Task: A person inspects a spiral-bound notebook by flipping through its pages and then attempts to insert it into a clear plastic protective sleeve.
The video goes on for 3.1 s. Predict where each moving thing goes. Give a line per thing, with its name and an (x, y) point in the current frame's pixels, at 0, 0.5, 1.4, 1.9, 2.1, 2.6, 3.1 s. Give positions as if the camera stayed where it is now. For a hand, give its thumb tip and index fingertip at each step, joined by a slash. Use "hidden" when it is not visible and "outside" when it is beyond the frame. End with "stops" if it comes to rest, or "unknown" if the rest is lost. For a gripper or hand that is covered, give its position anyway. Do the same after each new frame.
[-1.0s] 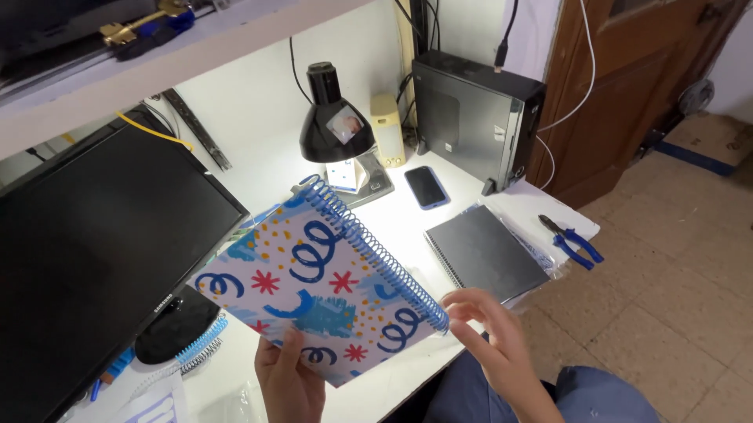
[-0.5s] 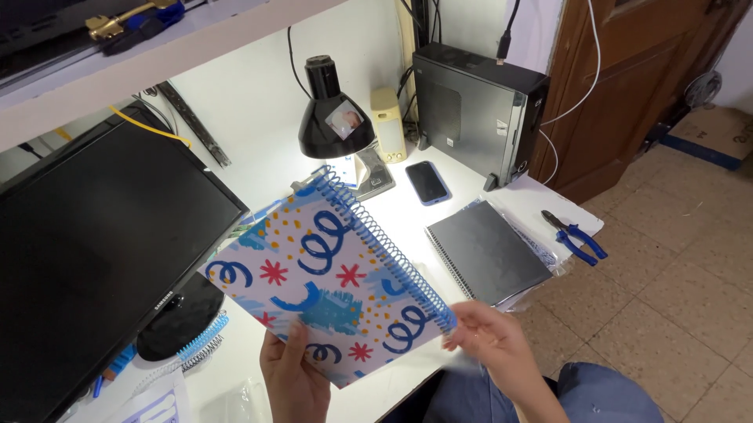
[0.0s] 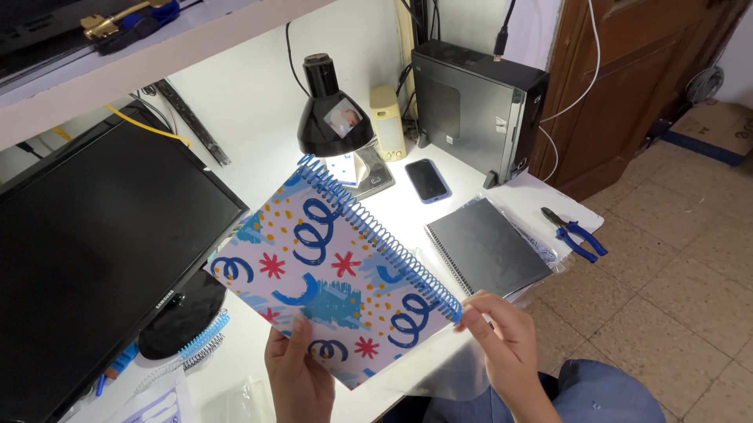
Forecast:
colorful patterned notebook with blue spiral binding: (329, 275) (325, 281) (356, 317) (358, 325) (363, 328) (362, 347) (384, 356)
left hand: (301, 315)/(293, 294) (299, 325)/(286, 300) (322, 339)/(317, 321) (314, 334)/(319, 322) (320, 333)/(325, 322) (318, 330)/(323, 318) (321, 333)/(323, 324)
right hand: (468, 308)/(455, 327) (466, 298)/(454, 295) (440, 287)/(438, 287) (432, 316)/(437, 313) (443, 312)/(441, 317) (443, 345)/(439, 354) (436, 313)/(431, 316)

